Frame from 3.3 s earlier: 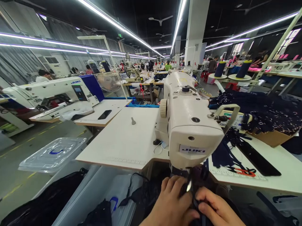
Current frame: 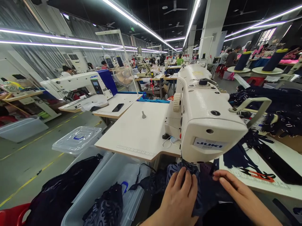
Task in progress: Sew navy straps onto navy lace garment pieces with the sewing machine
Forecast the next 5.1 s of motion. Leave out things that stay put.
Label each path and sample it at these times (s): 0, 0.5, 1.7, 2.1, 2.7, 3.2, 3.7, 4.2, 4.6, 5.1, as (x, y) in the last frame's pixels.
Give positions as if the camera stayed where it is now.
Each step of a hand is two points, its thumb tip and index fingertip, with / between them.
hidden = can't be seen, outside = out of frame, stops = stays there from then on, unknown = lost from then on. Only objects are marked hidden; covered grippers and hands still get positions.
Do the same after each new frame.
navy lace bra: (204, 191) (199, 200) hidden hidden (198, 209) stops
orange-handled scissors: (261, 176) (261, 176) (261, 176) (261, 176) (261, 176) (261, 176) (263, 175) (271, 173) (215, 181) hidden
left hand: (202, 212)/(196, 176) outside/(195, 180) unknown
right hand: (221, 178)/(215, 174) (200, 184)/(195, 182) outside (208, 161)/(202, 161) (219, 163)/(213, 158) (222, 201)/(216, 208) (278, 181)/(266, 172) (285, 180)/(275, 173) (215, 184)/(219, 183) (234, 163)/(238, 164)

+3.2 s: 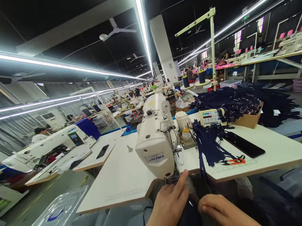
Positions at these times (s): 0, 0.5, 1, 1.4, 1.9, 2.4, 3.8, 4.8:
orange-handled scissors: (235, 161) (234, 161) (231, 158) (192, 189) hidden hidden (224, 163) (224, 163)
left hand: (182, 192)/(185, 187) (178, 191)/(183, 186) (178, 194)/(181, 189) (180, 196)/(183, 188) (167, 186)/(170, 187) (168, 184)/(171, 184) (169, 191)/(172, 182) (171, 194)/(174, 201)
right hand: (202, 206)/(201, 217) (242, 162)/(233, 157) (236, 160)/(232, 156) (188, 191)/(196, 189) (212, 162)/(217, 161) (216, 159)/(217, 154) (178, 180)/(175, 183) (176, 199)/(172, 196)

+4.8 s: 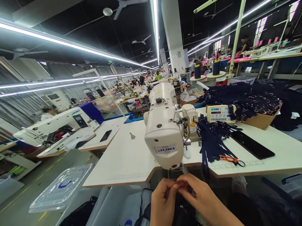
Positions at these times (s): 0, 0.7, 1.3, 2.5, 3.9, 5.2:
navy lace bra: (183, 212) (183, 212) (183, 212) (183, 212) (183, 212) (175, 225)
left hand: (176, 184)/(178, 190) (173, 181)/(174, 187) (173, 179)/(174, 185) (174, 181)/(175, 186) (170, 175)/(177, 178) (165, 187)/(169, 191)
right hand: (180, 189)/(176, 186) (183, 175)/(182, 175) (181, 174)/(180, 172) (178, 172)/(179, 175) (177, 172)/(179, 174) (173, 212)/(174, 219)

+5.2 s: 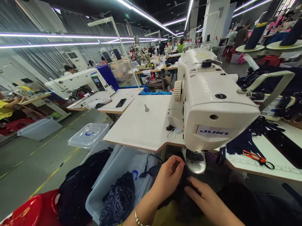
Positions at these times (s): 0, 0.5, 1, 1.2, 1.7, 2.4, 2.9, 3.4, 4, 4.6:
navy lace bra: (184, 195) (198, 193) (196, 192) (201, 192) (201, 191) (203, 183) (206, 183) stops
left hand: (182, 163)/(184, 168) (194, 179)/(198, 178) (194, 176)/(194, 173) (192, 181)/(197, 181) (195, 194)/(196, 197) (195, 175)/(201, 165) (201, 171)/(202, 159) (202, 171)/(202, 159) (202, 170)/(203, 159) (200, 172)/(200, 158)
right hand: (185, 185)/(183, 189) (200, 177)/(196, 173) (199, 176)/(196, 173) (204, 176)/(202, 175) (209, 186)/(206, 185) (207, 166)/(198, 159) (204, 154)/(206, 155) stops

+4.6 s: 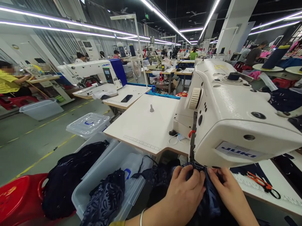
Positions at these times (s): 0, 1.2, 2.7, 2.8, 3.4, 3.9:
navy lace bra: (208, 198) (183, 175) (178, 168) (178, 168) (178, 166) (176, 165)
left hand: (204, 187)/(205, 172) (154, 169)/(167, 153) (194, 182)/(203, 175) (194, 182)/(202, 175) stops
right hand: (209, 169)/(208, 169) (216, 173)/(213, 173) (208, 169)/(206, 176) (208, 169)/(205, 176) (208, 168)/(205, 175) (207, 170)/(203, 172)

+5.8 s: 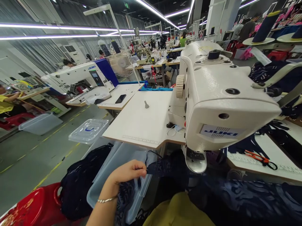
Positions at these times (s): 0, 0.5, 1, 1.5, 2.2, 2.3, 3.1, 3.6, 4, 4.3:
navy lace bra: hidden hidden (209, 189) (205, 197) (205, 196) (205, 197) (208, 202) (217, 197) (214, 192) (211, 189)
left hand: (149, 173)/(144, 180) (135, 157)/(134, 159) (176, 157)/(175, 158) (198, 178)/(199, 183) (200, 181)/(201, 178) (200, 181)/(202, 180) (204, 189)/(206, 188) (216, 192)/(212, 186) (213, 189)/(211, 190) (210, 193)/(211, 192)

